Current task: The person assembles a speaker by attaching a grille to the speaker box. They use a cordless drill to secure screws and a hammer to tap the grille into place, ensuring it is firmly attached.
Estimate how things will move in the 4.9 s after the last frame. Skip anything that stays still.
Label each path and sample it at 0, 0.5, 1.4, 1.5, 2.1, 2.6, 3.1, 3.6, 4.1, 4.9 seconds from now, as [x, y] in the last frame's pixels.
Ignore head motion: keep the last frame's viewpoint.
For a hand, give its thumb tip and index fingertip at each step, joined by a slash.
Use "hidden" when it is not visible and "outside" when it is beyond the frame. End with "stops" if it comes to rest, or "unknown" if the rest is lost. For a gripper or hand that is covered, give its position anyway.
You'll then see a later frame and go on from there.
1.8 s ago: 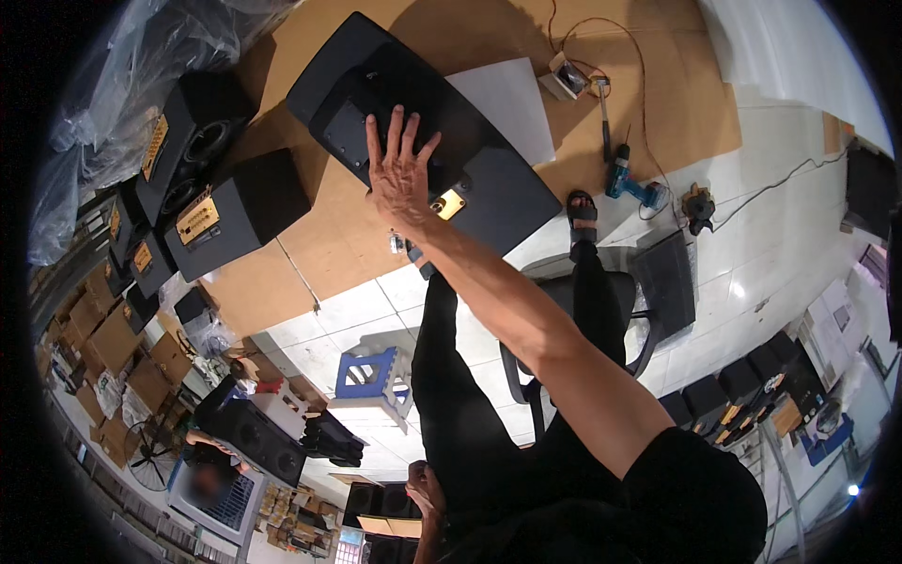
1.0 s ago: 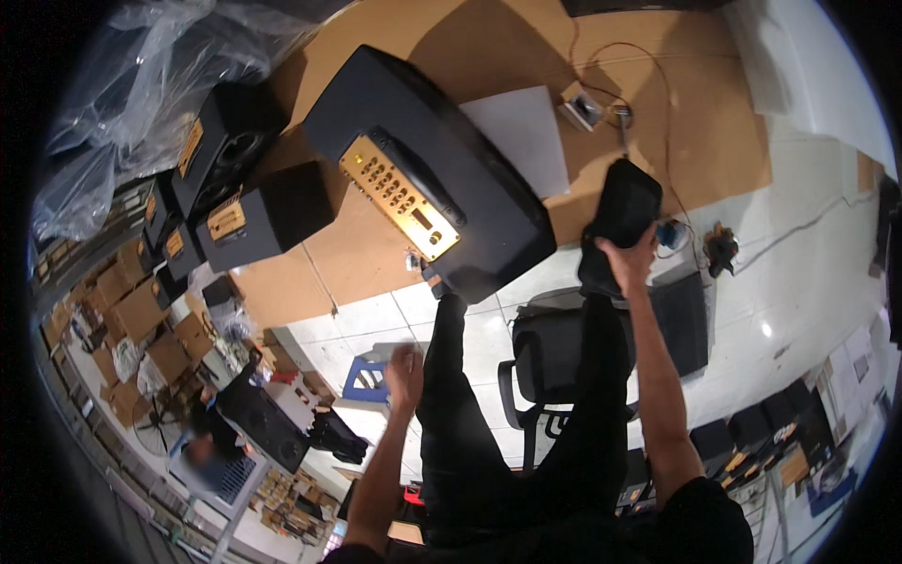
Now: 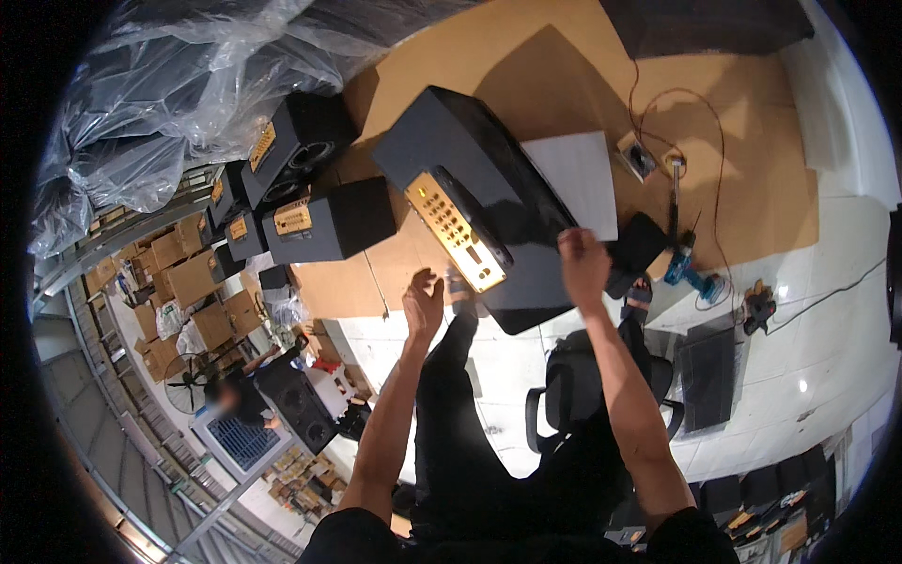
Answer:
black speaker box with gold control panel: [476, 204] [485, 203] [475, 209] [473, 217] [482, 301] [490, 284] [485, 237] [509, 205] [490, 196] [499, 209]
left hand: [437, 279]/[429, 270] [495, 331]/[495, 325] [502, 346]/[509, 348] [501, 352]/[512, 355] [414, 329]/[414, 317] [413, 295]/[414, 289] [408, 247]/[406, 251] [405, 191]/[397, 189] [373, 171]/[381, 166] [400, 169]/[395, 152]
right hand: [565, 238]/[570, 236] [492, 216]/[514, 201] [473, 191]/[492, 210] [477, 207]/[492, 229] [553, 285]/[535, 311] [560, 292]/[533, 304] [534, 199]/[521, 195] [631, 177]/[667, 160] [620, 131]/[633, 148] [637, 174]/[646, 198]

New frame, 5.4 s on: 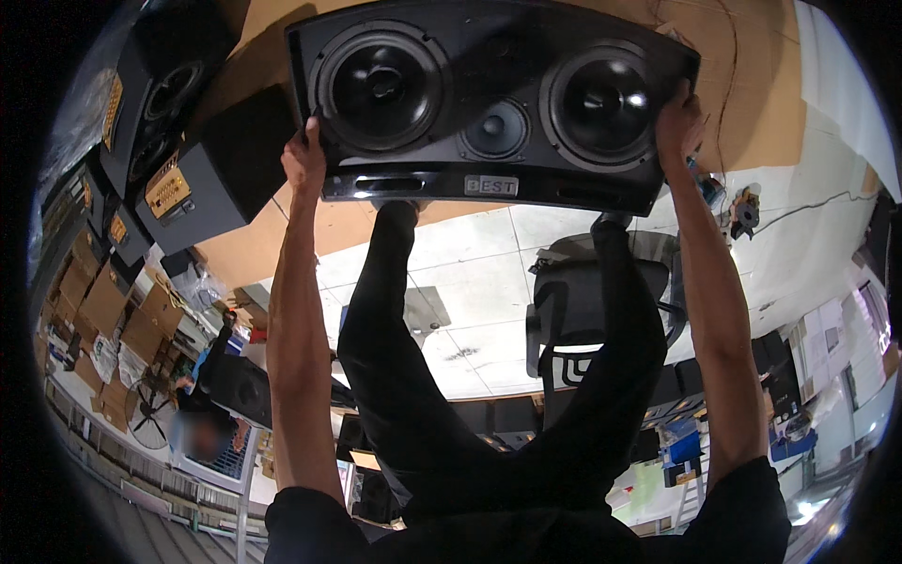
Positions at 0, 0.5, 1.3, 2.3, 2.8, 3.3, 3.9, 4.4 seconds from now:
black mesh speaker grille: [695, 271] [695, 271] [695, 271] [692, 280] [712, 297] [752, 310] [587, 291] [498, 158]
left hand: [313, 118]/[313, 135] [306, 158]/[307, 156] [386, 308]/[370, 307] [383, 288]/[370, 283] [402, 306]/[390, 304] [740, 335]/[737, 282] [348, 337]/[331, 247] [328, 188]/[327, 163]
right hand: [682, 82]/[687, 92] [679, 100]/[670, 94] [605, 166]/[629, 159] [668, 264]/[655, 259] [695, 292]/[693, 289] [724, 351]/[717, 328] [717, 248]/[721, 233] [739, 127]/[722, 130]

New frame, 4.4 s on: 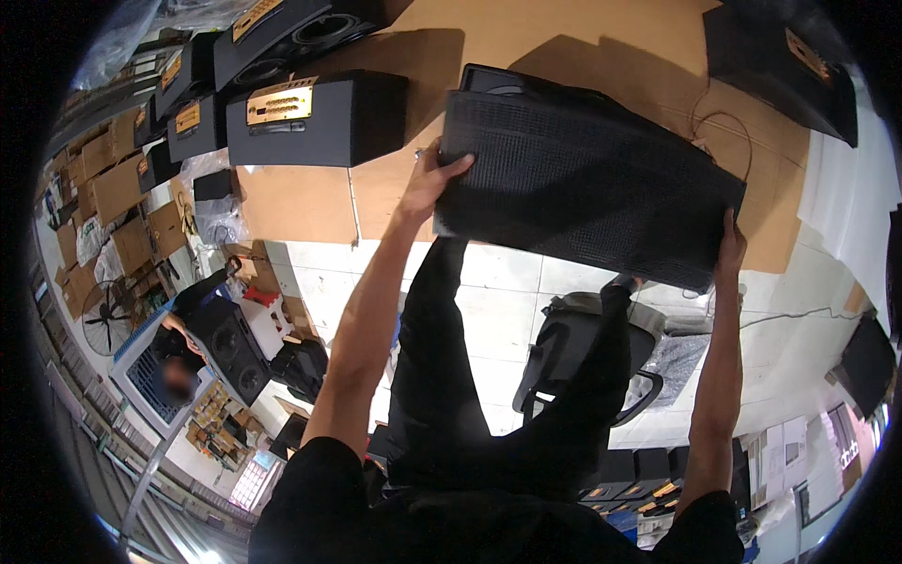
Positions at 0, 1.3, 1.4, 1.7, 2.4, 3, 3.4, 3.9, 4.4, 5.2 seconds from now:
black mesh speaker grille: [585, 186] [578, 157] [579, 159] [579, 159] [582, 160] [589, 159] [589, 151] stops
left hand: [468, 160]/[467, 146] [511, 161]/[484, 127] [518, 177]/[492, 134] [531, 205]/[514, 151] [531, 213]/[503, 151] [515, 205]/[498, 146] [523, 188]/[516, 146] [695, 179]/[690, 173] [681, 146]/[675, 140] [681, 148]/[676, 143]
right hand: [729, 210]/[719, 216] [699, 190]/[690, 199] [699, 191]/[692, 200] [693, 184]/[692, 202] [664, 185]/[698, 161] [651, 186]/[693, 160] [652, 309]/[665, 307] [668, 297]/[676, 292] [678, 271]/[691, 257] [677, 262]/[689, 250]

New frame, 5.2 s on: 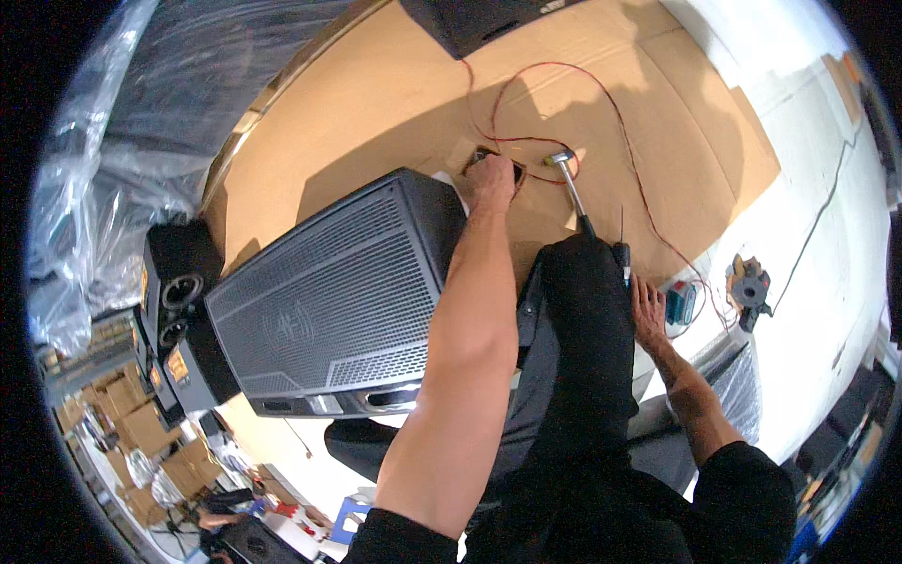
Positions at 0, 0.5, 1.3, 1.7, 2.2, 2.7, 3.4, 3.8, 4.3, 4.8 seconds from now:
teal cordless drill: [631, 285] [631, 291] [636, 289] [692, 357] [574, 541] [584, 523] [569, 530] [509, 520] [462, 520] [402, 512]
small black screw: hidden hidden hidden hidden [395, 415] [408, 409] [473, 384] [476, 357] [482, 351] [488, 344]
left hand: [499, 174]/[495, 175] [519, 159]/[515, 158] [337, 316]/[329, 305] [330, 364]/[329, 351] [382, 418]/[383, 402] [399, 415]/[397, 403] [465, 386]/[478, 384] [474, 361]/[481, 354] [480, 354]/[489, 344] [482, 348]/[491, 339]
right hand: [632, 303]/[635, 276] [634, 299]/[635, 270] [645, 296]/[651, 262] [687, 337]/[693, 313] [636, 500]/[636, 482] [633, 498]/[645, 465] [628, 506]/[635, 447] [616, 499]/[601, 430] [579, 502]/[578, 437] [534, 506]/[545, 473]

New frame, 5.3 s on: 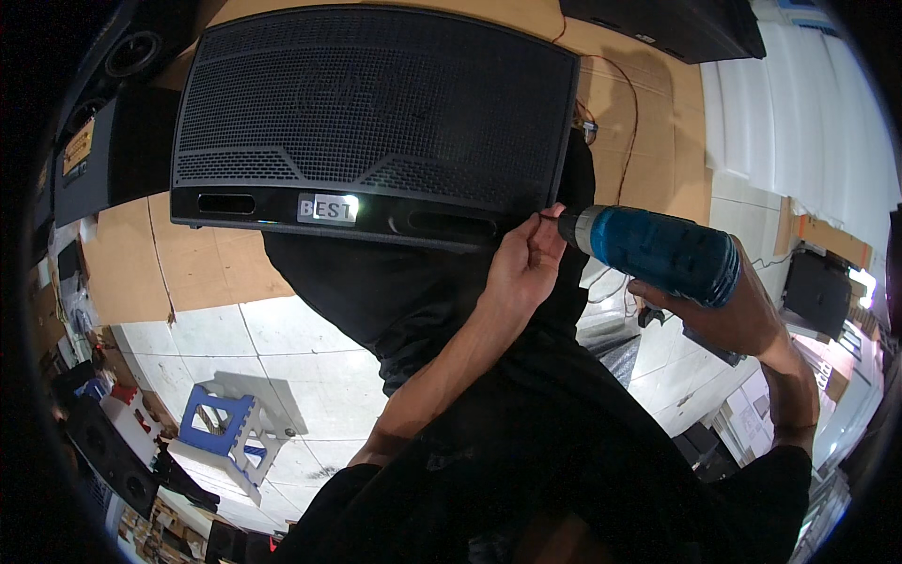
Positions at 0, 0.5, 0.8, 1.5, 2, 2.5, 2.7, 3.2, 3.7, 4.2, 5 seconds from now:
teal cordless drill: [655, 255] [655, 259] [656, 257] [656, 265] [652, 263] [654, 262] [652, 258] [649, 261] [638, 247] [710, 264] [658, 333]
left hand: [528, 217]/[542, 211] [535, 215]/[549, 209] [536, 214]/[550, 208] [536, 213]/[552, 210] [539, 216]/[556, 210] [538, 217]/[562, 209] [536, 216]/[558, 208] [535, 217]/[558, 209] [532, 210]/[544, 209] [416, 118]/[403, 101] [509, 221]/[515, 214]
right hand: [644, 305]/[651, 263] [641, 302]/[644, 281] [643, 298]/[642, 274] [645, 312]/[645, 287] [642, 312]/[640, 287] [646, 308]/[632, 275] [644, 305]/[640, 268] [653, 306]/[654, 251] [639, 288]/[635, 246] [696, 309]/[709, 269] [660, 368]/[644, 318]

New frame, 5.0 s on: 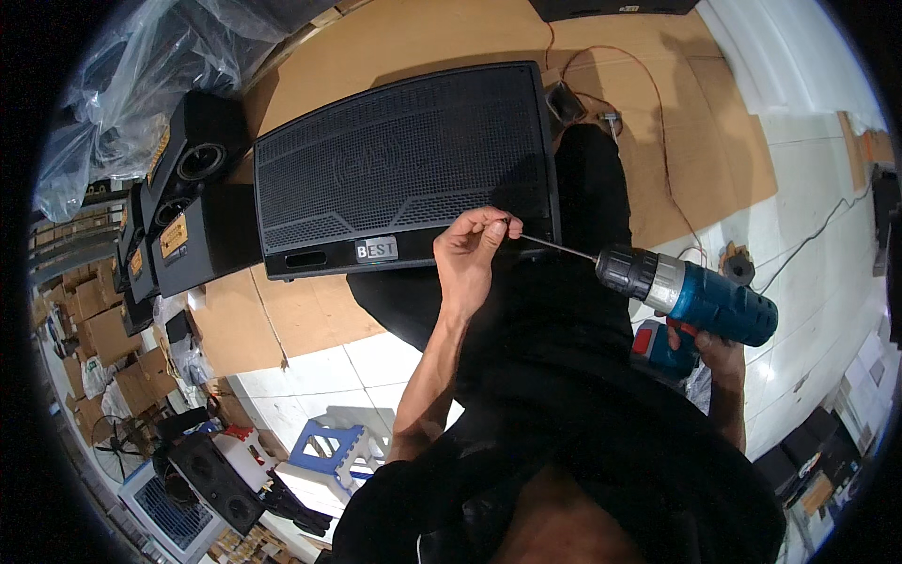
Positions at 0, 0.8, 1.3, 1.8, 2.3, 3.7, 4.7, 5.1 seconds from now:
teal cordless drill: [693, 299] [698, 280] [678, 145] [641, 63] [559, 6] [572, 6] outside outside
small black screw: [510, 230] [523, 227] [543, 98] [538, 82] [518, 81] [531, 76] [544, 71] [544, 72]
left hand: [504, 223]/[508, 217] [518, 224]/[523, 219] [533, 99]/[543, 95] [533, 89]/[539, 74] [528, 84]/[532, 74] [534, 79]/[538, 71] outside outside
right hand: [696, 337]/[683, 288] [686, 320]/[688, 295] [663, 176]/[672, 168] [633, 89]/[645, 86] [568, 35]/[592, 23] [574, 42]/[604, 29] [677, 38]/[670, 28] [676, 50]/[672, 33]

